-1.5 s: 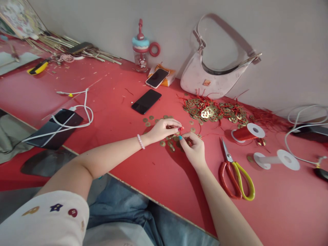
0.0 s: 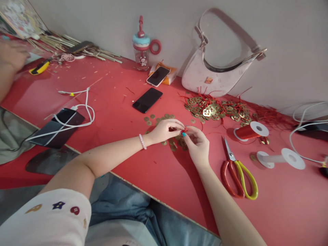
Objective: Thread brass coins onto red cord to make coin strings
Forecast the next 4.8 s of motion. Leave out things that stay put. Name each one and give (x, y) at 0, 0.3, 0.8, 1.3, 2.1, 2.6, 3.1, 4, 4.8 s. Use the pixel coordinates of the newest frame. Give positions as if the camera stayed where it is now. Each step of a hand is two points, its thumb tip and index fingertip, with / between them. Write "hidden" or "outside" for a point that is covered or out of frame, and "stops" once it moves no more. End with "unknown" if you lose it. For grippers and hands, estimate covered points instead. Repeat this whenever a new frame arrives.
red cord with brass coins: (183, 133) (186, 135) (188, 138) (185, 134) (185, 135) (184, 134) (186, 134) (189, 138) (182, 133)
left hand: (182, 131)/(185, 131) (182, 134)/(185, 134) (184, 139)/(187, 140) (182, 131)/(185, 131) (183, 133)/(187, 133) (183, 134)/(187, 134) (183, 134)/(186, 134) (184, 141)/(188, 142) (180, 131)/(182, 130)
right hand: (183, 134)/(185, 128) (191, 131)/(191, 130) (192, 130)/(192, 130) (188, 132)/(192, 124) (188, 133)/(184, 134) (187, 132)/(186, 132) (188, 132)/(187, 134) (193, 130)/(190, 131) (185, 134)/(185, 139)

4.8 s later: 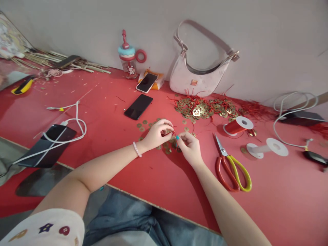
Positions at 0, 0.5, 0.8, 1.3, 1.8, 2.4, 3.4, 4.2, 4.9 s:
red cord with brass coins: (174, 136) (173, 135) (174, 133) (180, 135) (182, 135) (182, 134) (182, 133) (182, 133) (179, 133)
left hand: (172, 134)/(173, 133) (171, 133)/(172, 132) (171, 130)/(174, 128) (178, 134)/(181, 133) (180, 134)/(183, 133) (180, 132)/(183, 130) (180, 134)/(182, 132) (181, 131)/(182, 131) (178, 129)/(180, 128)
right hand: (176, 137)/(177, 141) (177, 137)/(174, 139) (180, 138)/(173, 134) (187, 134)/(182, 132) (188, 132)/(187, 132) (187, 134)/(183, 133) (188, 133)/(186, 132) (184, 137)/(182, 135) (179, 137)/(178, 137)

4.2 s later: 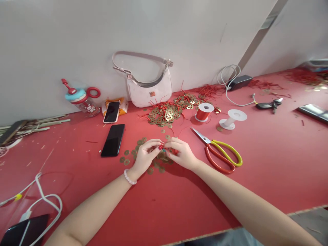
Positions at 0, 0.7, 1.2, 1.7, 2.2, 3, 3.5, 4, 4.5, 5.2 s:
left hand: (161, 147)/(163, 146) (158, 145)/(160, 142) (157, 145)/(160, 142) (158, 146)/(161, 144) (159, 148)/(163, 146) (163, 155)/(169, 153) (162, 152)/(166, 149) (156, 145)/(159, 141) (160, 149)/(164, 148) (162, 152)/(166, 151)
right hand: (167, 150)/(164, 150) (162, 154)/(161, 155) (165, 152)/(164, 154) (165, 150)/(165, 153) (164, 150)/(161, 144) (170, 142)/(170, 142) (168, 144)/(167, 144) (169, 150)/(165, 145) (165, 146)/(164, 148) (166, 146)/(165, 146)

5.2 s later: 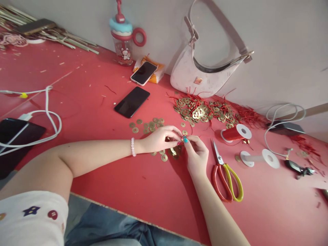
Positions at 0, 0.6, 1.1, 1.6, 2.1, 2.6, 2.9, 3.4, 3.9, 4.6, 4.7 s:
red cord with brass coins: (182, 140) (184, 143) (179, 141) (177, 136) (180, 144) (181, 144) (180, 143) (181, 143) (184, 147) (179, 140) (180, 140)
left hand: (179, 143)/(182, 144) (178, 147)/(182, 148) (177, 142)/(179, 141) (176, 131)/(177, 131) (176, 144)/(180, 142) (177, 143)/(180, 142) (178, 141)/(181, 139) (177, 141)/(181, 140) (179, 148)/(184, 148) (179, 137)/(182, 136) (178, 137)/(182, 137)
right hand: (185, 140)/(184, 140) (187, 138)/(186, 139) (181, 145)/(178, 148) (182, 145)/(176, 141) (186, 146)/(180, 143) (184, 142)/(183, 141) (184, 143)/(182, 141) (183, 143)/(184, 142) (191, 140)/(192, 139) (179, 146)/(178, 146) (176, 145)/(176, 146)

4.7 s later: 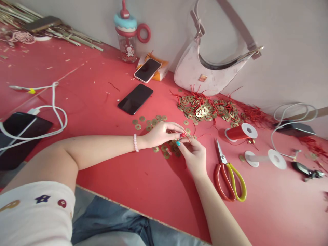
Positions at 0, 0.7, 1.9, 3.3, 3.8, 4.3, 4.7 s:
red cord with brass coins: (183, 137) (183, 141) stops
left hand: (181, 135)/(186, 135) (182, 137)/(186, 138) (184, 144)/(188, 145) (181, 139)/(185, 140) stops
right hand: (179, 142)/(179, 144) (184, 140)/(188, 139) (189, 137)/(188, 137) (187, 138)/(186, 137) (188, 137)/(188, 141) stops

